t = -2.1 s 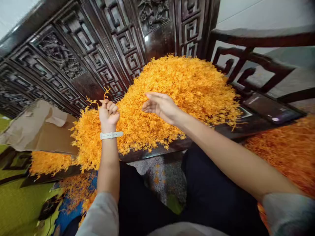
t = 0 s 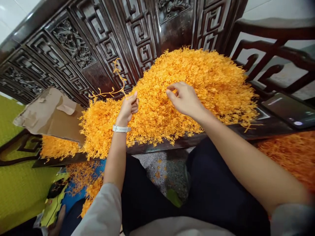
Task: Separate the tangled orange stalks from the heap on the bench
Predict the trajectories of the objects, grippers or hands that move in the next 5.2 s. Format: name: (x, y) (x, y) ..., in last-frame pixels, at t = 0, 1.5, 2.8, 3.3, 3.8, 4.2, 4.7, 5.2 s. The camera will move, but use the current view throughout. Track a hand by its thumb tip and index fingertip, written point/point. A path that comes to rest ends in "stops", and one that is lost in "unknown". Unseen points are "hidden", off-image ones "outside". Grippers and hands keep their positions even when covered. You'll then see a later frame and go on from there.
small orange flower sprig: hidden hidden hidden hidden (99, 93) (122, 106) hidden hidden
left hand: (137, 91)/(136, 105) (157, 131)/(152, 130) (147, 136)/(145, 135) (94, 101)/(88, 104) (99, 90)/(97, 90) (122, 108)/(117, 107) (113, 120)/(110, 113) (113, 122)/(104, 117)

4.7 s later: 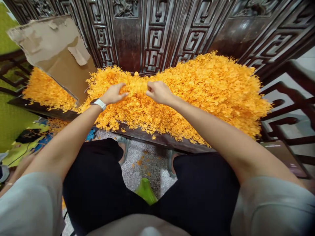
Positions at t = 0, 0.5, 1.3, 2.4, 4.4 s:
left hand: (127, 92)/(126, 83) (125, 94)/(115, 84) (133, 95)/(129, 89) (131, 96)/(129, 88) unknown
right hand: (149, 90)/(150, 92) (185, 93)/(184, 95) (128, 107)/(121, 95) (138, 93)/(138, 90) (200, 34)/(210, 53)

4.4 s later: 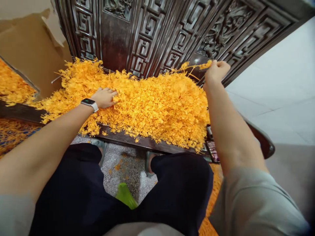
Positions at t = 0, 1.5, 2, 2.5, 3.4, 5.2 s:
slender orange stalk with florets: (196, 67) (191, 99) (194, 99) (193, 101) (177, 99) hidden
right hand: (189, 62)/(191, 77) (204, 87)/(183, 93) (219, 88)/(192, 95) (214, 83)/(183, 96) (223, 73)/(201, 87) unknown

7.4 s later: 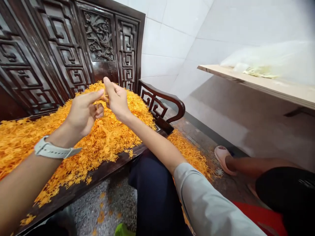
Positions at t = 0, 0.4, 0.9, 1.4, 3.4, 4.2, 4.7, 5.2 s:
slender orange stalk with florets: (102, 100) (88, 114) (69, 94) (47, 105) (96, 123) (90, 115) (87, 111) (91, 110)
left hand: (107, 94)/(105, 100) (103, 87)/(91, 103) (82, 86)/(78, 93) (42, 65)/(57, 84) (93, 133)/(88, 138) (70, 102)/(72, 114) (90, 110)/(90, 116) (96, 107)/(93, 110)
right hand: (105, 72)/(111, 95) (113, 66)/(113, 93) (101, 78)/(101, 89) (190, 50)/(182, 40) (69, 121)/(94, 125) (93, 66)/(96, 81) unknown

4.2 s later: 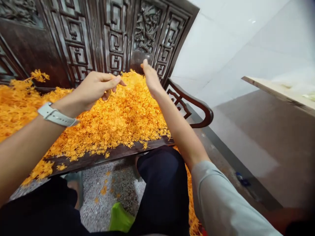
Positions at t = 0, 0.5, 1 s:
left hand: (124, 80)/(119, 91) (133, 92)/(131, 97) (139, 91)/(134, 93)

